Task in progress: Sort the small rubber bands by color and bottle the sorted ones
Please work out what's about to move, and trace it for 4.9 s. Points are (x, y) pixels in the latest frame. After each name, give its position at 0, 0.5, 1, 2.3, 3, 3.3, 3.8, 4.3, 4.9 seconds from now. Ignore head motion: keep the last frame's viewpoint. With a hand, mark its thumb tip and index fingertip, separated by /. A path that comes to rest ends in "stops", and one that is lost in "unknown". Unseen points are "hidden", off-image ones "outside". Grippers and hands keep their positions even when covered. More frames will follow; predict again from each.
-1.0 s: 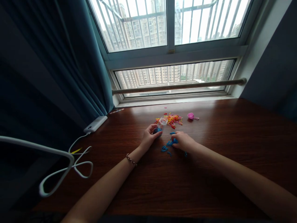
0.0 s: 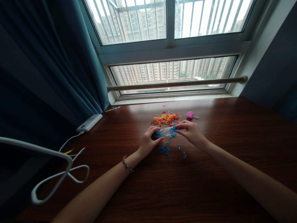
small clear plastic bottle: (165, 133) (165, 133) (164, 131) (194, 134) (197, 138) stops
bunch of blue rubber bands: (164, 149) (164, 149) (164, 149) (164, 149) (173, 139) (171, 143) (171, 144) (170, 149) (172, 152)
left hand: (164, 138)/(162, 130) (165, 139)/(162, 130) (163, 137)/(161, 129) (161, 158)/(164, 134) (174, 147)/(177, 136) (169, 145)/(171, 138) (169, 145)/(172, 130) (162, 156)/(171, 139) (169, 157)/(174, 154)
right hand: (176, 131)/(174, 129) (174, 132)/(175, 133) (178, 128)/(174, 123) (190, 136)/(189, 127) (193, 141)/(195, 135) stops

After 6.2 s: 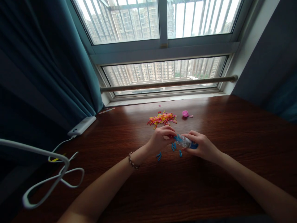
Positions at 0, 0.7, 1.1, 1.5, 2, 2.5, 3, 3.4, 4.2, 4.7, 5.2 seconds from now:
small clear plastic bottle: (187, 142) (188, 139) (183, 133) (166, 121) (162, 126) (162, 127) (164, 128) (164, 128) (171, 133) stops
bunch of blue rubber bands: (174, 147) (174, 147) (174, 147) (174, 147) (175, 142) (176, 143) (178, 143) (177, 143) (182, 126) (181, 130) (178, 128)
left hand: (178, 140)/(178, 138) (176, 140)/(179, 131) (181, 148)/(181, 131) (168, 130)/(164, 121) (160, 135)/(159, 125) (161, 136)/(159, 126) (162, 138)/(161, 127) (162, 138)/(161, 127) (164, 141)/(165, 130) (164, 142)/(165, 131) (165, 144)/(166, 132)
right hand: (185, 149)/(180, 137) (186, 145)/(184, 138) (187, 143)/(185, 131) (164, 181)/(155, 165) (177, 143)/(173, 143) (175, 146)/(172, 149) (183, 153)/(174, 139) (179, 144)/(177, 146) (185, 125)/(183, 124) (181, 130)/(182, 129) (182, 129)/(183, 128)

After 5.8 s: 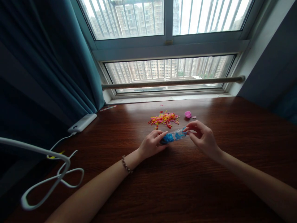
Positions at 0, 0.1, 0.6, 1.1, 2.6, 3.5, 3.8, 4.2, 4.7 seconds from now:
small clear plastic bottle: (174, 136) (174, 136) (169, 131) (168, 131) (201, 117) (197, 115) stops
bunch of blue rubber bands: (181, 133) (180, 134) (170, 131) (168, 132) (199, 119) (196, 118) stops
left hand: (166, 146)/(168, 133) (166, 146)/(168, 133) (165, 142)/(164, 130) (164, 141)/(164, 131) (166, 146)/(171, 138) (151, 127)/(153, 126) (154, 124)/(157, 119) (154, 124)/(156, 124) (156, 126)/(160, 124)
right hand: (188, 133)/(187, 129) (190, 132)/(188, 129) (189, 131)/(186, 130) (186, 133)/(185, 133) (199, 118)/(200, 114) (178, 132)/(175, 130) (174, 123)/(172, 122) (173, 125)/(170, 124) (172, 126)/(168, 127)

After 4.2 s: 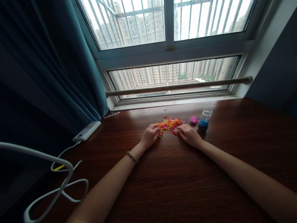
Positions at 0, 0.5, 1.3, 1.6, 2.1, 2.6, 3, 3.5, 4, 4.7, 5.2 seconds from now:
red rubber bands: hidden hidden (174, 132) (174, 132) (174, 132) (175, 131) (174, 131) (167, 155) stops
left hand: (159, 131)/(161, 131) (161, 133)/(165, 131) (153, 129)/(153, 128) (154, 130)/(154, 130) (154, 127)/(154, 127) (165, 137)/(168, 137) (151, 126)/(152, 126) (156, 131)/(154, 131) (152, 127)/(153, 129) (163, 134)/(160, 142) (160, 135)/(160, 136)
right hand: (179, 132)/(176, 131) (178, 133)/(174, 134) (178, 134)/(176, 136) (177, 135)/(174, 136) (178, 134)/(177, 136) (180, 134)/(178, 133) (179, 134)/(174, 132) (174, 142)/(170, 142) (178, 134)/(173, 135) (177, 134)/(173, 135) (176, 135)/(174, 137)

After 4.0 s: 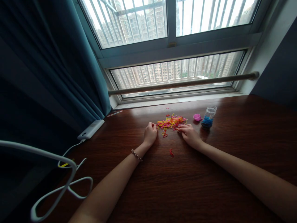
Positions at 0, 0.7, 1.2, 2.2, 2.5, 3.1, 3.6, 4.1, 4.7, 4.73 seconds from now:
left hand: (155, 125)/(156, 127) (166, 131)/(164, 139) (163, 133)/(163, 134) (158, 127)/(157, 127) (158, 129)/(159, 128) (164, 135)/(167, 135) (154, 130)/(157, 131) (165, 131)/(163, 132) (169, 137)/(168, 137) (169, 138)/(168, 139)
right hand: (181, 131)/(177, 133) (180, 132)/(176, 132) (180, 132)/(178, 134) (180, 131)/(179, 131) (175, 148)/(171, 149) (174, 140)/(174, 143) (182, 129)/(181, 130) (177, 133)/(173, 128) (182, 127)/(181, 128) (182, 127)/(181, 128)

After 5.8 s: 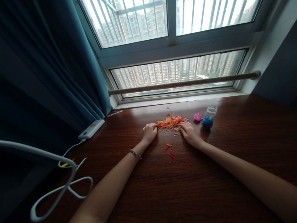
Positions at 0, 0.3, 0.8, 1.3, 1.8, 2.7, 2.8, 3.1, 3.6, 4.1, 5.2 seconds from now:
left hand: (156, 127)/(160, 127) (155, 126)/(159, 124) (159, 126)/(161, 126) (169, 138)/(171, 137) (173, 141)/(172, 144) (158, 130)/(164, 127) (159, 129)/(163, 126) (159, 128)/(160, 127) (157, 129)/(161, 127) (159, 129)/(164, 126) (171, 139)/(174, 134)
right hand: (181, 128)/(177, 125) (177, 132)/(175, 126) (182, 127)/(179, 125) (184, 125)/(181, 123) (185, 123)/(184, 127) (176, 136)/(171, 134) (175, 140)/(169, 136) (175, 141)/(171, 140) (176, 141)/(175, 144) (175, 134)/(172, 128) (179, 128)/(175, 127)

